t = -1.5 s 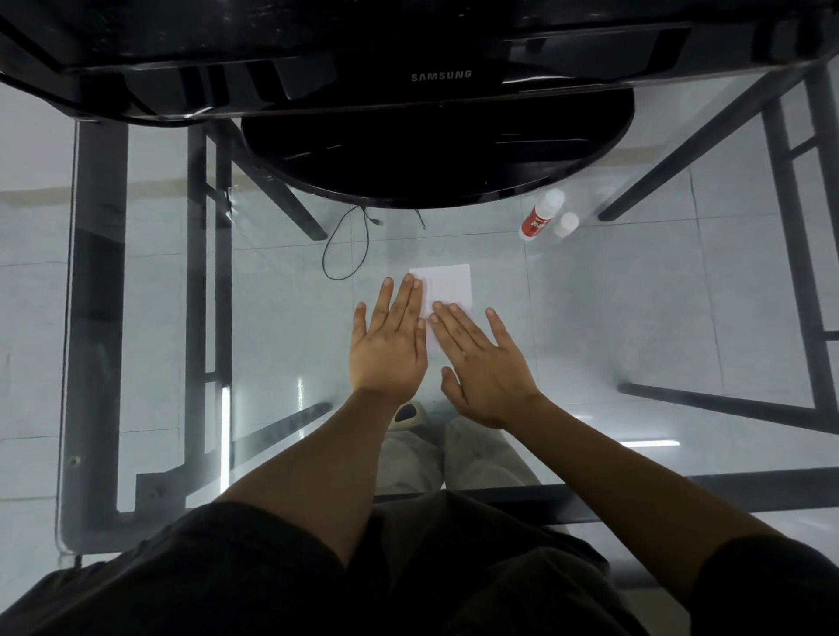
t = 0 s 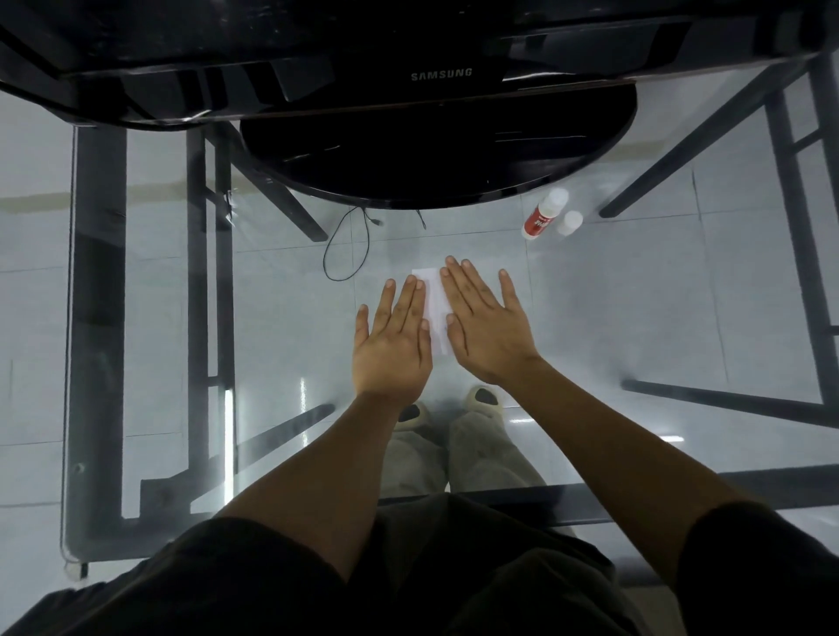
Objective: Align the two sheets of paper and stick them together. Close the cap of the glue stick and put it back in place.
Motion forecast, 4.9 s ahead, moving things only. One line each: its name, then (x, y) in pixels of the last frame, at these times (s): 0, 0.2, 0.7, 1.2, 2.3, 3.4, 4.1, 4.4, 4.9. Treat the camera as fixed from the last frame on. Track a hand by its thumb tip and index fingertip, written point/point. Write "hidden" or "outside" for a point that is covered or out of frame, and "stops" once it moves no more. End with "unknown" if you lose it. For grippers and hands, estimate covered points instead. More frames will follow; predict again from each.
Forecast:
red and white glue stick: (544, 214) (544, 214) (544, 214) (544, 214) (544, 214) outside outside outside outside
left hand: (423, 321)/(411, 279) (420, 321)/(411, 280) (427, 322)/(412, 280) (430, 375)/(426, 332) (546, 245)/(524, 200) outside outside outside outside
right hand: (442, 315)/(448, 265) (455, 311)/(466, 262) (460, 311)/(477, 263) (459, 311)/(475, 263) (576, 306)/(610, 269) outside outside outside outside

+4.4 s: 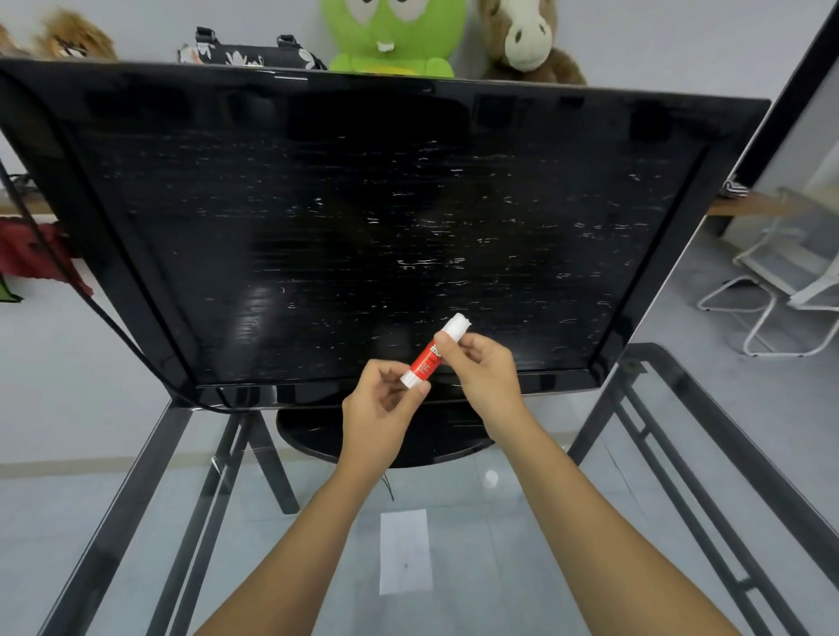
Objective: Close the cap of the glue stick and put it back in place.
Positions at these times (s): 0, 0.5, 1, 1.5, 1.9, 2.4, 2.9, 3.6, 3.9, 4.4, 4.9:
red and white glue stick: (434, 351) (436, 361) (423, 369) (429, 369) (433, 365) (423, 378) (429, 382) (422, 410) (424, 417) (424, 424) (430, 438)
white glue stick cap: (490, 479) (490, 479) (490, 479) (490, 479) (490, 479) (490, 479) (490, 479) (489, 482) (467, 432) (454, 403) (455, 417)
left hand: (425, 382)/(414, 371) (408, 374)/(413, 374) (398, 372)/(415, 411) (401, 369)/(422, 402) (412, 378)/(419, 384) (395, 381)/(414, 415) (425, 407)/(412, 386) (420, 432)/(408, 413) (422, 437)/(409, 418) (417, 444)/(407, 419) (427, 455)/(417, 432)
right hand: (437, 335)/(431, 344) (442, 344)/(433, 351) (431, 353)/(424, 357) (439, 352)/(431, 359) (441, 352)/(434, 356) (431, 362)/(425, 364) (467, 365)/(453, 366) (488, 484)/(488, 472) (474, 432)/(472, 427) (459, 403)/(454, 390) (441, 422)/(433, 416)

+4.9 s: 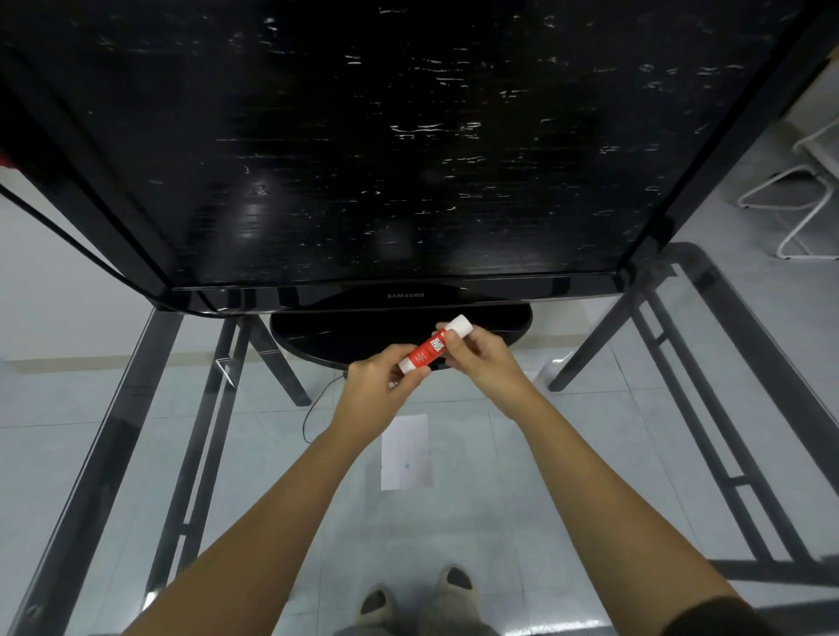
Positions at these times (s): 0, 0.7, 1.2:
red and white glue stick: (431, 349) (465, 390) (466, 388)
white glue stick cap: (460, 327) (470, 379) (471, 379)
left hand: (428, 367)/(418, 342) (366, 416)/(348, 390) (365, 415)/(347, 389)
right hand: (444, 332)/(436, 325) (462, 389)/(465, 390) (456, 396)/(466, 381)

